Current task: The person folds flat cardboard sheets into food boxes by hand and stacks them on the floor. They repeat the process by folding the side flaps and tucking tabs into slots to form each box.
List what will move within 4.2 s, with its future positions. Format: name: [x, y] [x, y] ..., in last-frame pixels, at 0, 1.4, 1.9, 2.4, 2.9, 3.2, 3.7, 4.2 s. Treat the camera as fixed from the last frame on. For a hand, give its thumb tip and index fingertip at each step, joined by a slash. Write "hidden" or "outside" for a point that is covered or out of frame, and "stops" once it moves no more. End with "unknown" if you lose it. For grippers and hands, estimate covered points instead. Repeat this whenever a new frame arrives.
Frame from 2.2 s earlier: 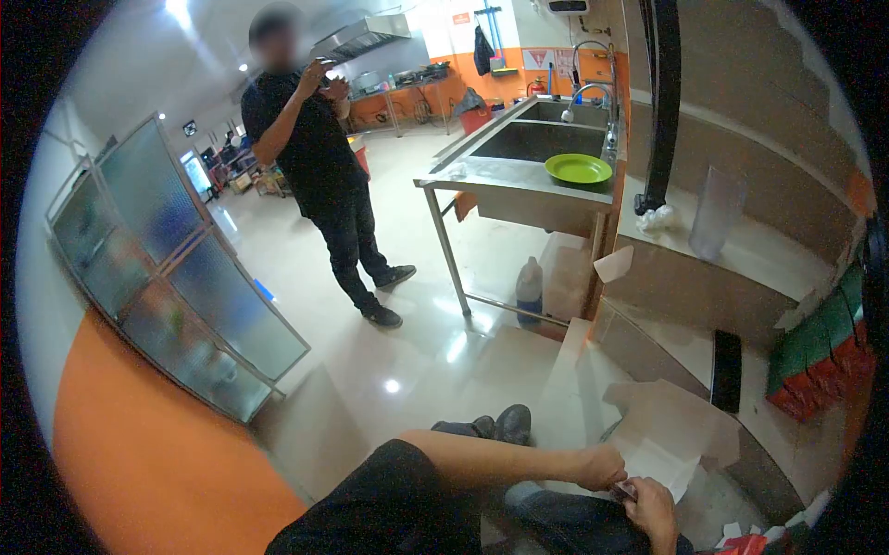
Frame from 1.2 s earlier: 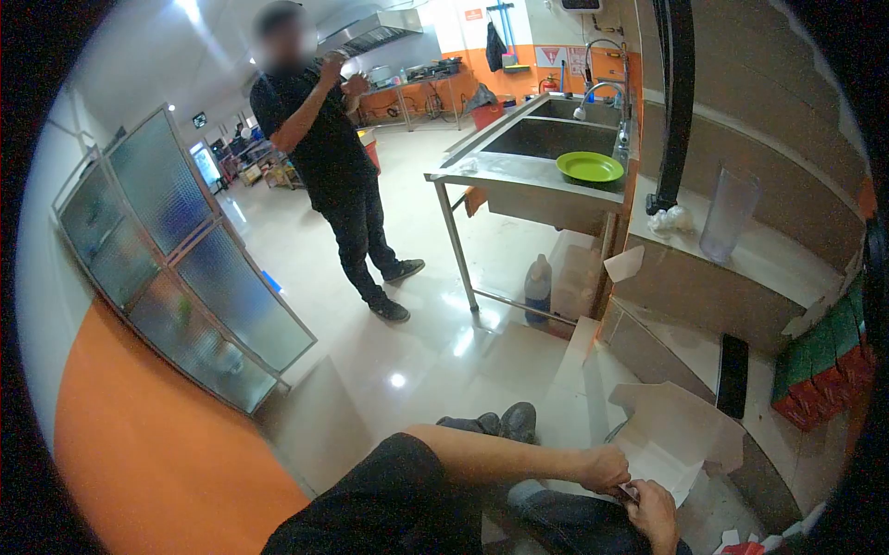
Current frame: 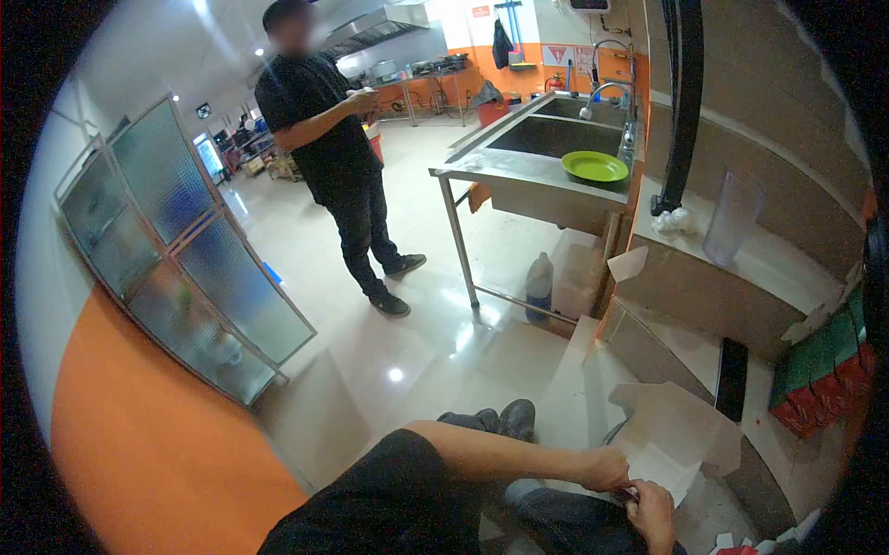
left hand: [612, 487]/[605, 482] [613, 497]/[606, 481] [609, 487]/[606, 480] [609, 488]/[608, 482] [613, 486]/[613, 481] [611, 483]/[608, 481] [605, 467]/[610, 470] [624, 479]/[629, 478]
right hand: [629, 504]/[629, 488] [625, 504]/[630, 489] [628, 504]/[631, 489] [629, 504]/[630, 489] [630, 503]/[633, 492] [634, 504]/[633, 491] [639, 486]/[644, 480] [752, 531]/[769, 523]

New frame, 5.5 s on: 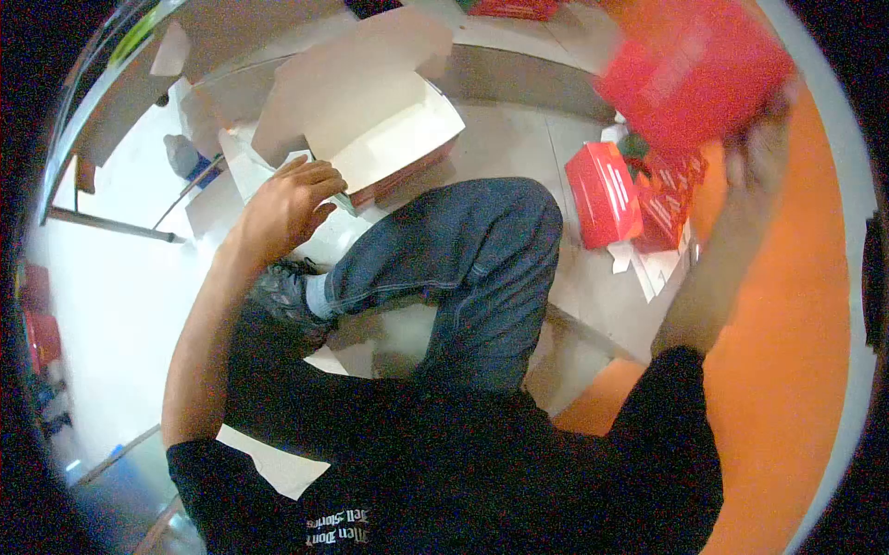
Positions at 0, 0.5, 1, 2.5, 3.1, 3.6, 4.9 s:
open red and green cardboard food box with white interior: [372, 118] [432, 117] hidden hidden hidden hidden hidden
red and green cardboard food box with white interior: [694, 76] [362, 114] [384, 87] [373, 90] [384, 93] [396, 90] [386, 91]
left hand: [329, 209]/[343, 184] [286, 216]/[294, 187] [321, 209]/[340, 168] [373, 195]/[367, 184] [375, 183]/[371, 175] [373, 180]/[371, 164] [343, 138]/[334, 129]
right hand: [662, 46]/[649, 20] [357, 210]/[364, 167] [371, 182]/[387, 139] [382, 167]/[388, 146] [381, 125]/[372, 108] [367, 133]/[378, 127] [466, 92]/[469, 75]

